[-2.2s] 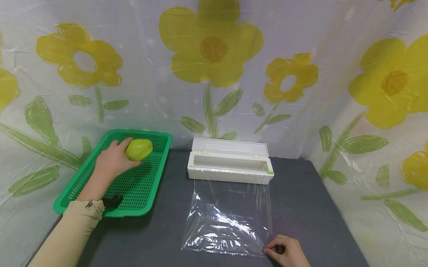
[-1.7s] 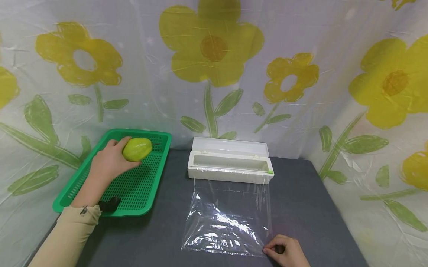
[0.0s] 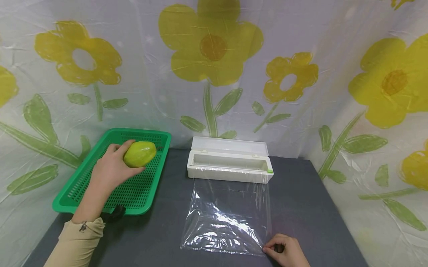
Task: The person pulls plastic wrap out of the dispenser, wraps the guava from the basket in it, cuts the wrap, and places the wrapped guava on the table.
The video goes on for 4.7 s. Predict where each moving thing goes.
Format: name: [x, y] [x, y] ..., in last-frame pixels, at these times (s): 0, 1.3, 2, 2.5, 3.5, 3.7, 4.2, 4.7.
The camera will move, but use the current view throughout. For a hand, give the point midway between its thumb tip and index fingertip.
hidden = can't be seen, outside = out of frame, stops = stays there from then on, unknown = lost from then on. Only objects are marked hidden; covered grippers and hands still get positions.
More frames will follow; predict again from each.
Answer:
green guava: [140, 154] [144, 158] [148, 163] [150, 167] [161, 175] [162, 175] [166, 175] [171, 176]
left hand: [137, 155] [140, 158] [144, 163] [146, 166] [157, 175] [158, 175] [162, 175] [166, 175]

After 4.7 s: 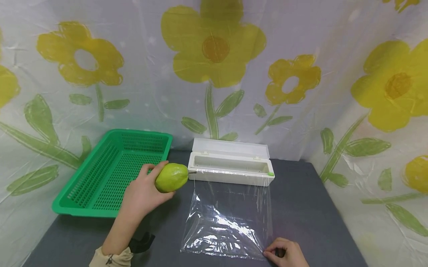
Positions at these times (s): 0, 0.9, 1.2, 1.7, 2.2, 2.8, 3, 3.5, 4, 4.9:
green guava: [171, 177] [186, 179] [192, 183] [203, 192] [213, 200] [221, 206] [225, 208] [233, 210] [238, 210] [238, 213]
left hand: [167, 176] [181, 179] [187, 182] [198, 191] [208, 199] [215, 205] [219, 207] [227, 210] [232, 209] [233, 212]

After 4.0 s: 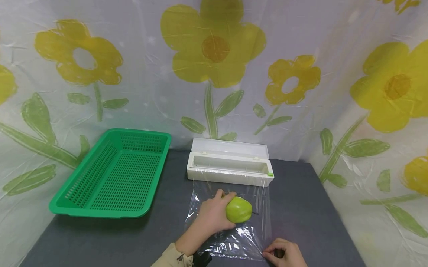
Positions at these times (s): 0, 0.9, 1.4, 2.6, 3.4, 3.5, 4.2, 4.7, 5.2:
left hand: [231, 209] [232, 212] [231, 214] [195, 241] [186, 245] [185, 248] [184, 243] [186, 240] [188, 232]
right hand: [258, 253] [259, 253] [258, 253] [258, 252] [258, 259] [259, 259] [263, 257] [268, 250] [270, 245]

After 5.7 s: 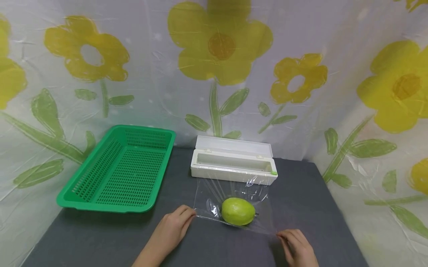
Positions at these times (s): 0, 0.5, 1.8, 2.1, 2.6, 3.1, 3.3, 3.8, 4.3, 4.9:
green guava: [238, 211] [238, 207] [238, 203] stops
clear plastic wrap sheet: [234, 208] [235, 202] [236, 198] stops
left hand: [193, 215] [195, 205] [196, 194] [196, 194] [199, 196] [203, 198] [204, 200] [205, 203] [203, 203] [213, 195]
right hand: [273, 236] [274, 223] [270, 198] [267, 197] [262, 196] [259, 200] [257, 203] [254, 205] [258, 205] [266, 201]

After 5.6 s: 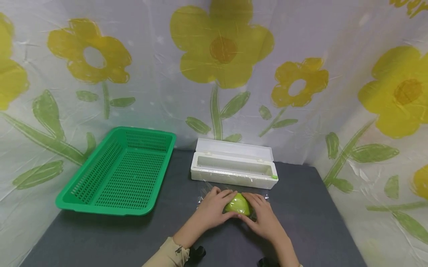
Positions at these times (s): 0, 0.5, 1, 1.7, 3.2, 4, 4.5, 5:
green guava: [237, 205] [236, 204] [235, 202] [237, 200] [237, 194] [235, 190] [237, 188] [236, 186]
clear plastic wrap sheet: [235, 200] [235, 199] [235, 198] [235, 197] [236, 193] [235, 190] [237, 188] [236, 186]
left hand: [234, 201] [229, 195] [232, 209] [234, 203] [232, 192] [231, 190] [233, 188] [238, 189]
right hand: [235, 203] [234, 199] [235, 196] [236, 194] [234, 196] [234, 192] [237, 189] [236, 188]

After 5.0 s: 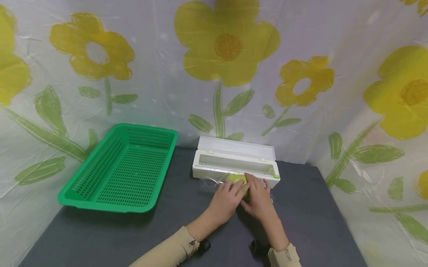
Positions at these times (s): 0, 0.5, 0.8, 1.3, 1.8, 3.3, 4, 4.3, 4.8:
green guava: [237, 185] [238, 186] [240, 184] [242, 184] [241, 182] [250, 154] [253, 144] [256, 138] [259, 130]
clear plastic wrap sheet: [237, 185] [238, 186] [240, 184] [241, 184] [240, 182] [248, 159] [250, 150] [252, 146] [255, 139]
left hand: [240, 189] [231, 182] [231, 181] [232, 182] [232, 180] [239, 154] [242, 144] [245, 139] [247, 131]
right hand: [238, 187] [238, 187] [239, 185] [241, 183] [240, 184] [251, 158] [255, 148] [258, 143] [262, 134]

